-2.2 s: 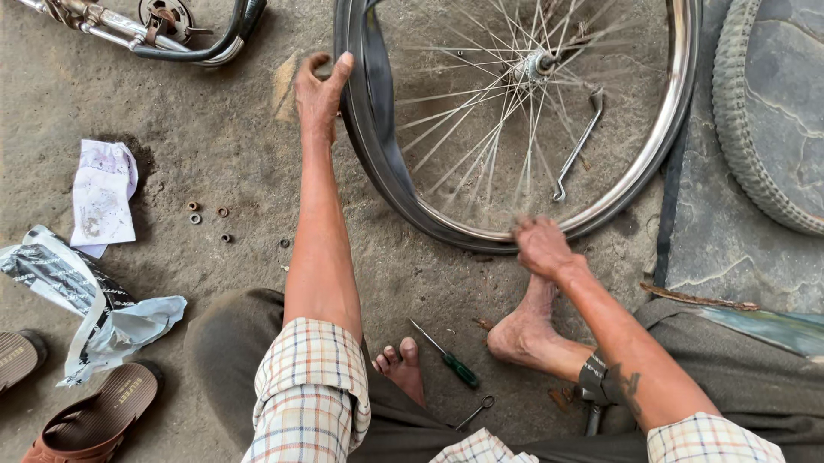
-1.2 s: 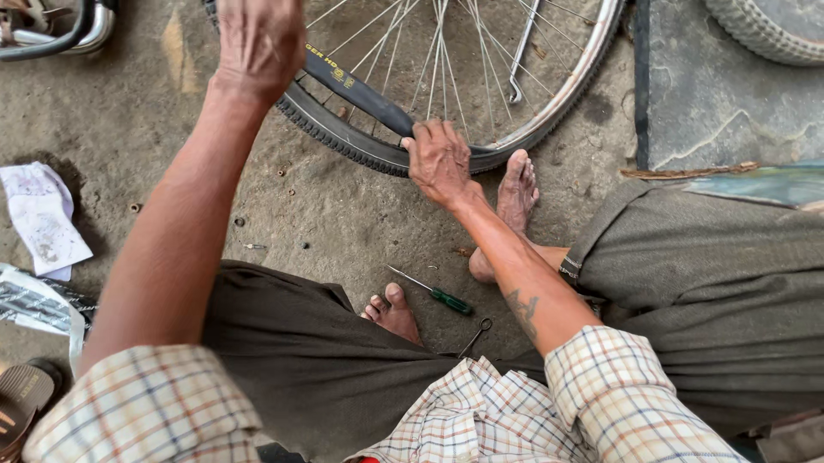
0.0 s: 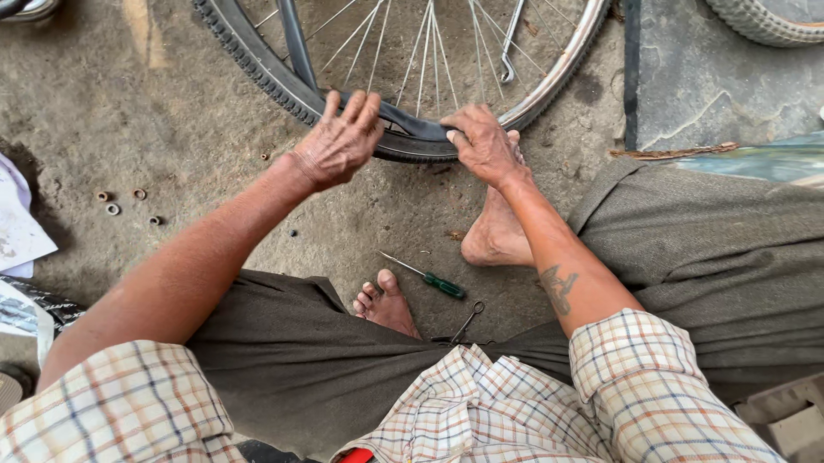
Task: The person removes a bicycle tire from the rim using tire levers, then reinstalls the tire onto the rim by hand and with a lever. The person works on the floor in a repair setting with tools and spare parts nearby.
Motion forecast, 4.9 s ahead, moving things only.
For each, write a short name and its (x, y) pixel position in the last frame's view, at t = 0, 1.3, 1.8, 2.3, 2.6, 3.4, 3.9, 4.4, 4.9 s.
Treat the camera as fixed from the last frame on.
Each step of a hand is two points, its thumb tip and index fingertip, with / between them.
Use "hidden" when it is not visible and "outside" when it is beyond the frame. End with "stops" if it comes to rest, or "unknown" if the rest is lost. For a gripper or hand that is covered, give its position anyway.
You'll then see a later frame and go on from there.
spoked bicycle wheel with black tire: (412, 41) outside outside (395, 4) (397, 23) (418, 31) (402, 35) (402, 31) (418, 47)
black rubber inner tube: (313, 87) (300, 18) outside (293, 6) (287, 29) (305, 53) (317, 66) (317, 54) (309, 72)
left hand: (357, 142)/(367, 122) (372, 142)/(384, 118) (366, 133)/(377, 109) (363, 137)/(371, 125) (356, 144)/(368, 140) (419, 146)/(425, 117) (412, 136)/(417, 132) (394, 132)/(372, 99) (335, 134)/(364, 120)
right hand: (451, 134)/(443, 122) (428, 157)/(435, 136) (420, 154)/(418, 132) (423, 156)/(421, 147) (408, 162)/(394, 150) (437, 136)/(433, 121) (460, 145)/(463, 137) (457, 134)/(451, 124) (443, 149)/(439, 137)

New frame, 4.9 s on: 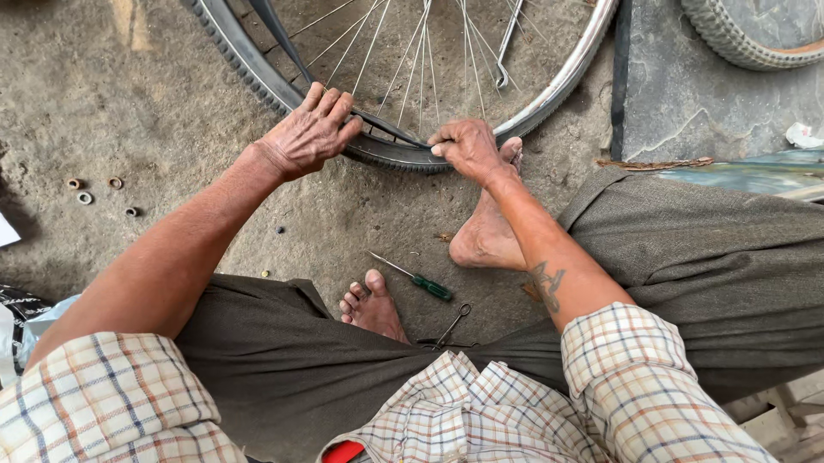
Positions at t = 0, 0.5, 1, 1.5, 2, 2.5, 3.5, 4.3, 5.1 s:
spoked bicycle wheel with black tire: (412, 46) (432, 49) (436, 62) (437, 46) (412, 39) (391, 31) (384, 34) (394, 40) (404, 42)
black rubber inner tube: (299, 64) (309, 59) (306, 57) (303, 54) (297, 56) (281, 47) (281, 49) (296, 65) (294, 44)
left hand: (323, 130)/(353, 117) (325, 122)/(354, 105) (338, 124)/(359, 119) (345, 147)/(359, 128) (373, 172)/(374, 160) (387, 178)/(379, 158) (397, 157)/(391, 143) (466, 141)/(469, 135) (353, 95)/(359, 82)
right hand: (433, 150)/(429, 138) (427, 149)/(422, 138) (435, 175)/(421, 154) (418, 161)/(412, 144) (412, 165)/(401, 153) (403, 156)/(395, 145) (404, 156)/(406, 127) (470, 128)/(469, 121) (432, 135)/(441, 116)

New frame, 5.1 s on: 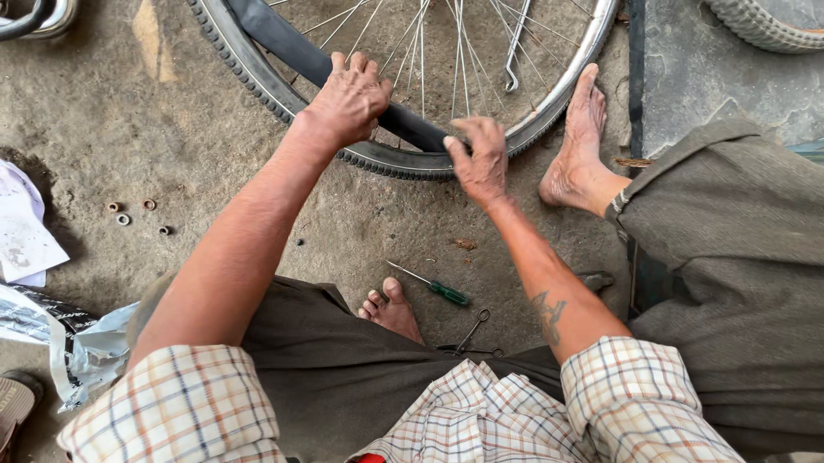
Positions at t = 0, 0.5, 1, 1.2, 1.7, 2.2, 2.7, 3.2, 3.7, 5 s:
spoked bicycle wheel with black tire: (415, 51) (418, 48) (416, 39) (423, 40) outside outside outside (376, 6) (387, 21) (413, 46)
black rubber inner tube: (309, 62) (291, 59) (285, 56) (293, 61) (286, 62) (283, 60) (280, 65) (275, 73) (279, 72) (277, 61)
left hand: (367, 106)/(373, 92) (352, 145)/(371, 118) (360, 155)/(370, 154) (362, 158)/(369, 158) (393, 176)/(408, 152) (392, 176)/(403, 156) (418, 178)/(424, 152) (430, 165)/(429, 152) (439, 154)/(431, 155) (341, 101)/(341, 87)
right hand: (447, 141)/(454, 122) (450, 158)/(444, 149) (450, 184)/(434, 166) (437, 180)/(438, 172) (430, 177)/(443, 164) (426, 170)/(428, 164) (435, 162)/(423, 146) (432, 161)/(423, 150) (451, 138)/(450, 119) (447, 149)/(444, 139)

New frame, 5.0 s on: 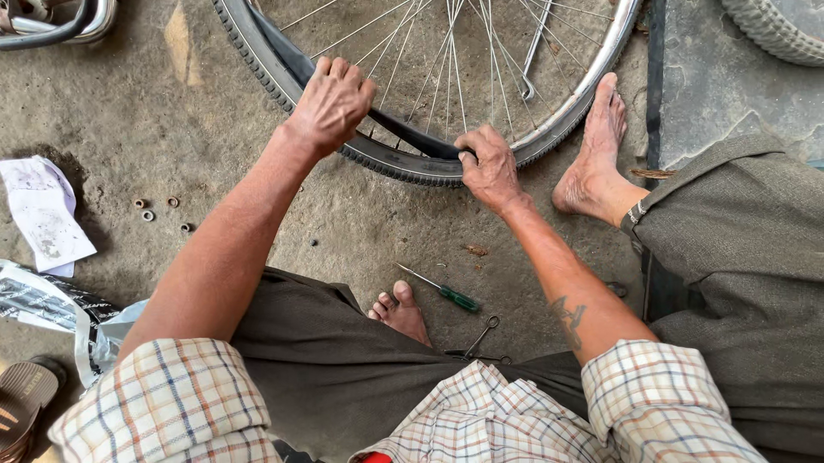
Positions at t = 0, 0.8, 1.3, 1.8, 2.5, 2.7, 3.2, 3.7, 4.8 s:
spoked bicycle wheel with black tire: (431, 54) (432, 49) (428, 31) (443, 20) (414, 22) (405, 26) (412, 43) (405, 35) (417, 39)
black rubber inner tube: (299, 67) (311, 77) (310, 80) (320, 93) (300, 94) (297, 92) (301, 99) (308, 104) (326, 116)
left hand: (359, 106)/(360, 92) (367, 153)/(390, 138) (377, 164)/(391, 159) (393, 174)/(401, 155) (397, 184)/(406, 162) (400, 184)/(410, 160) (400, 179)/(407, 170) (445, 168)/(437, 164) (450, 158)/(454, 157)
right hand: (461, 155)/(458, 145) (469, 183)/(458, 163) (447, 190)/(445, 181) (442, 181)/(443, 173) (435, 171)/(427, 169) (433, 170)/(422, 164) (465, 175)/(452, 170) (453, 159)/(449, 156) (478, 151)/(482, 138)

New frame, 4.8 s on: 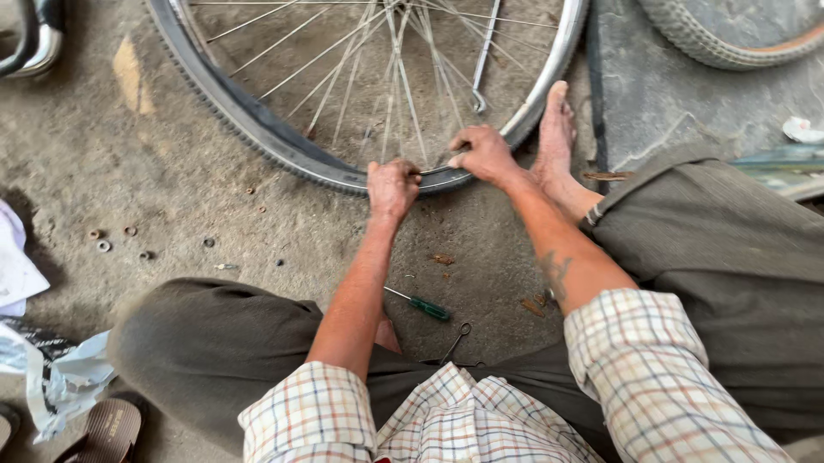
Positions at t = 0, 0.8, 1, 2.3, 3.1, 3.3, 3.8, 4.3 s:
spoked bicycle wheel with black tire: (376, 59) (389, 70) (387, 64) (385, 43) (384, 56) (385, 54) (381, 68) (368, 62)
black rubber inner tube: (290, 136) (338, 158) (336, 147) hidden hidden hidden hidden hidden
left hand: (417, 171)/(421, 171) (477, 155)/(481, 149) (457, 128)/(460, 124) (322, 164)/(331, 143) (344, 164)/(338, 142) (309, 92)/(294, 79) (415, 192)/(414, 164) (445, 202)/(452, 156)
right hand: (443, 163)/(446, 150) (479, 141)/(475, 125) (464, 140)/(470, 128) (408, 196)/(411, 179) (396, 177)/(395, 176) (396, 181)/(391, 173) (441, 125)/(440, 120) (476, 151)/(476, 141)

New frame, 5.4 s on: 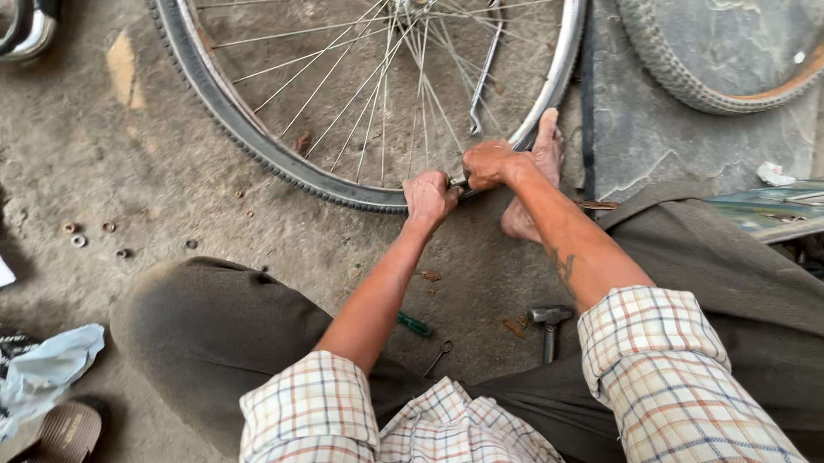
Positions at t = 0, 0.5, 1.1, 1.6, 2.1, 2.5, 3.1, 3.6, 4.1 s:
spoked bicycle wheel with black tire: (384, 69) (379, 79) (375, 76) (369, 69) (387, 75) (393, 75) (389, 91) (390, 88) (418, 75)
left hand: (463, 189)/(448, 187) (451, 180)/(442, 175) (456, 183)/(443, 178) (428, 211)/(418, 173) (433, 200)/(422, 183) (426, 197)/(421, 182) (404, 164)/(404, 148) (343, 189)/(332, 187) (400, 204)/(398, 191)
right hand: (476, 184)/(474, 180) (449, 183)/(450, 179) (499, 137)/(490, 125) (433, 186)/(430, 179) (432, 195)/(430, 191) (426, 187)/(425, 173) (421, 185)/(419, 181) (422, 183)/(420, 179) (407, 196)/(411, 188)

